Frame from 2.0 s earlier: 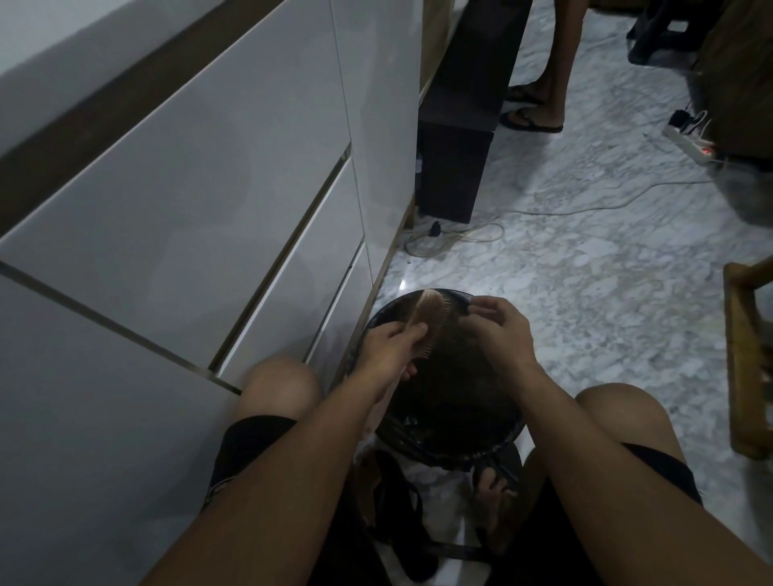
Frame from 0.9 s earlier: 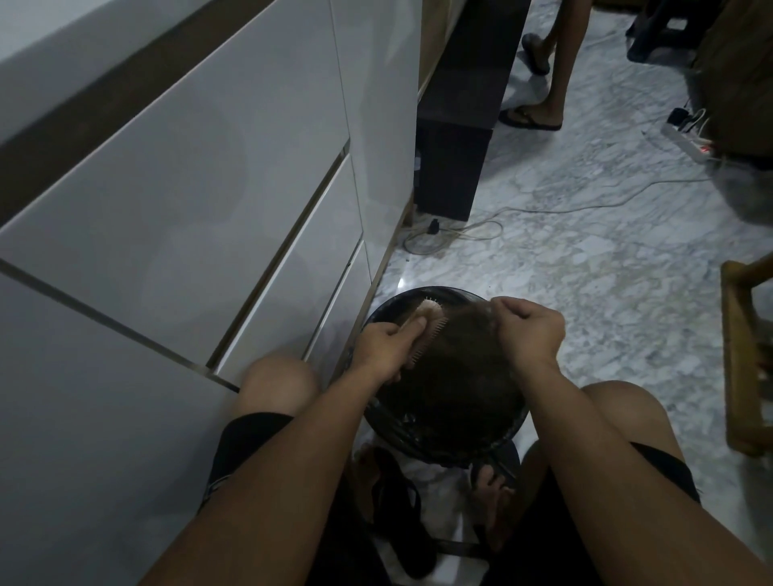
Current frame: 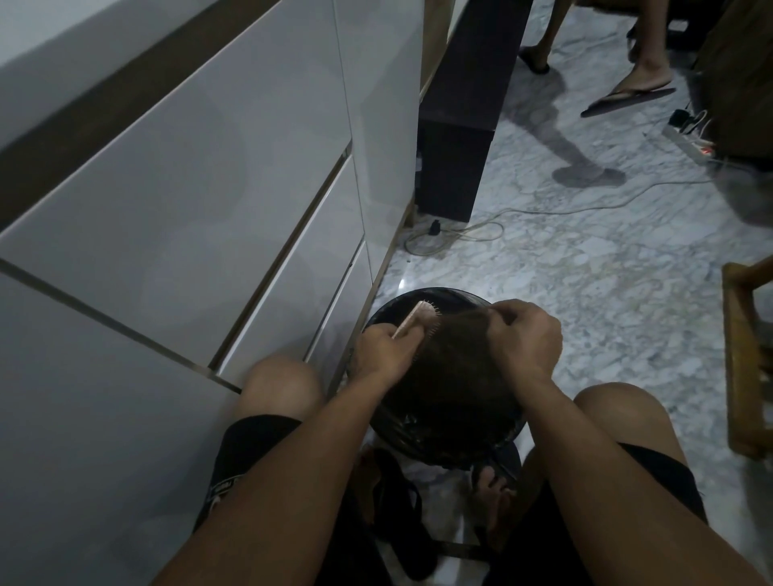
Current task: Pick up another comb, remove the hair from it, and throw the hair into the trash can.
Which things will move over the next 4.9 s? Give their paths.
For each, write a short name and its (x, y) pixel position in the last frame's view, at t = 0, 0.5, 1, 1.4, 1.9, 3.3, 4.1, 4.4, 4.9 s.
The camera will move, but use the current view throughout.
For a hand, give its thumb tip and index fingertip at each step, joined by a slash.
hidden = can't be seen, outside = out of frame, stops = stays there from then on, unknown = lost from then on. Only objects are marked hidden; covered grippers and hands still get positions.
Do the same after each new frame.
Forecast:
pale pink comb: (399, 341) (393, 336) (394, 334) (396, 335) (406, 346) (400, 349) (396, 355) (401, 355) (393, 357)
left hand: (422, 320)/(412, 349) (416, 310)/(406, 343) (417, 311)/(406, 343) (421, 314)/(408, 347) (425, 333)/(423, 348) (414, 333)/(414, 337) (412, 323)/(411, 337) (417, 325)/(418, 346) (406, 313)/(409, 331)
right hand: (496, 305)/(491, 302) (479, 318)/(481, 295) (464, 338)/(460, 324) (506, 323)/(506, 303) (440, 341)/(438, 312) (476, 325)/(475, 326) (478, 329)/(477, 318) (428, 355)/(429, 331) (484, 320)/(483, 323)

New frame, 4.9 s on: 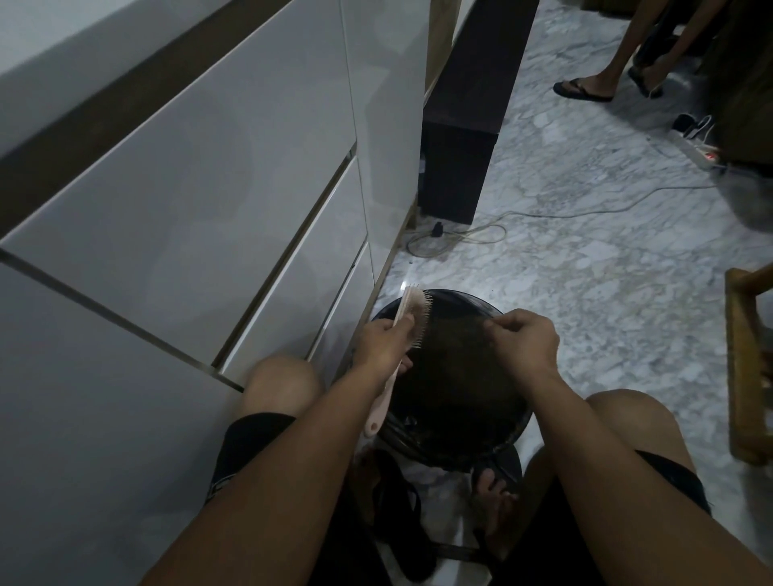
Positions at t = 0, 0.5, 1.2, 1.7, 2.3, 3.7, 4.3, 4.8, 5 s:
pale pink comb: (395, 358) (404, 359) (395, 362) (390, 360) (389, 355) (432, 364) (427, 355) (436, 362) (428, 367)
left hand: (408, 314)/(411, 332) (415, 324)/(422, 335) (430, 305)/(417, 341) (409, 300)/(408, 339) (401, 291)/(409, 326) (435, 379)/(444, 366) (438, 359)/(441, 349) (445, 369)/(446, 356) (439, 374)/(448, 363)
right hand: (486, 322)/(485, 325) (438, 343)/(441, 337) (447, 343)/(444, 349) (461, 317)/(475, 350) (487, 320)/(497, 345) (462, 333)/(471, 312) (452, 331)/(455, 311) (493, 316)/(487, 305) (469, 325)/(462, 314)

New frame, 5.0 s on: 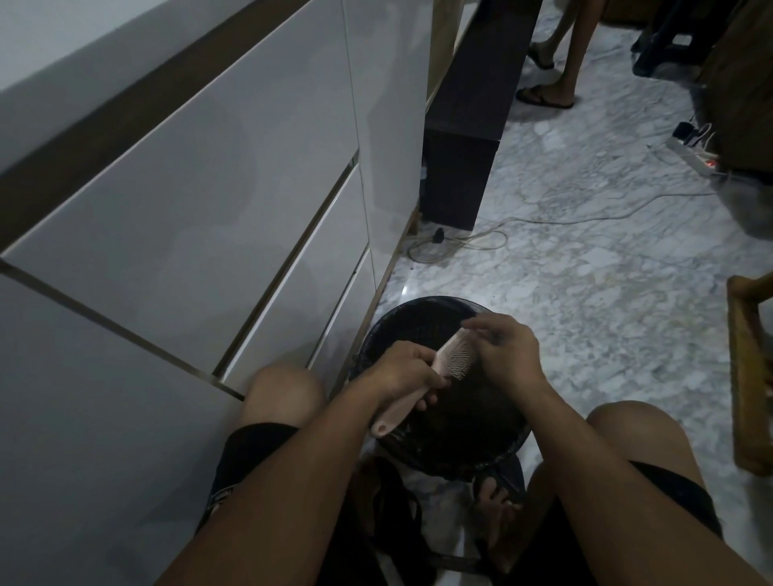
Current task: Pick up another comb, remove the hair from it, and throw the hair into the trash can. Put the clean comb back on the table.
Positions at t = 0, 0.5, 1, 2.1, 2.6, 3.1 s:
pale pink comb: (430, 376) (436, 361) (405, 346) (403, 42) outside outside
left hand: (441, 383)/(449, 372) (439, 370)/(451, 362) (413, 333)/(411, 333) outside outside outside
right hand: (471, 333)/(464, 322) (482, 318)/(474, 307) (506, 338)/(498, 350) (428, 119)/(426, 73) outside outside

